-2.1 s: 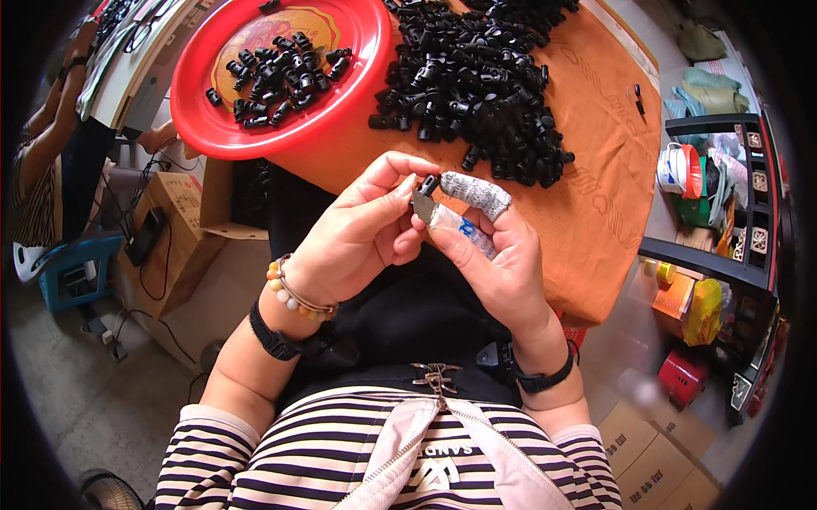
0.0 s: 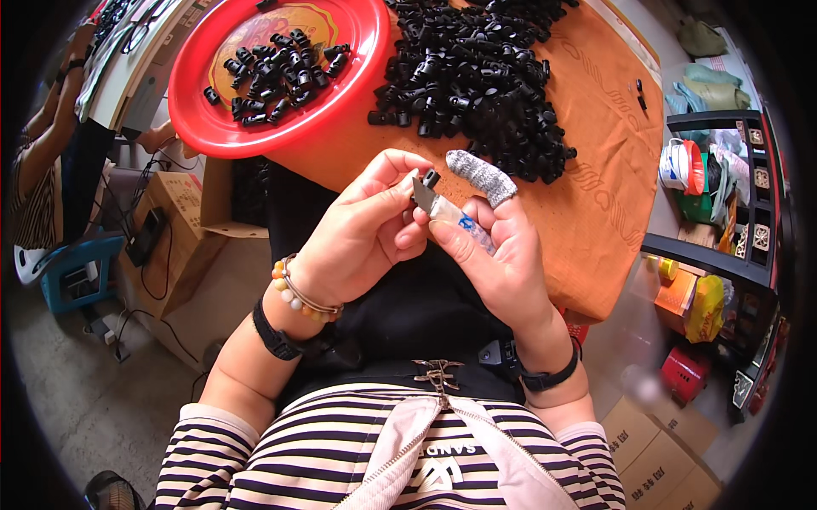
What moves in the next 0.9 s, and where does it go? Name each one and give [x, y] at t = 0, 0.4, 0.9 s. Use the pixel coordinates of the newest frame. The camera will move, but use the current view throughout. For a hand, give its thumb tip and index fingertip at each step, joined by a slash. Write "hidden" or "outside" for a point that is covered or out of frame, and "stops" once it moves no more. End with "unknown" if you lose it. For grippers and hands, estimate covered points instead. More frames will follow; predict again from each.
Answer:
right hand: [443, 224]/[454, 166] [442, 227]/[448, 181] [445, 226]/[448, 182]

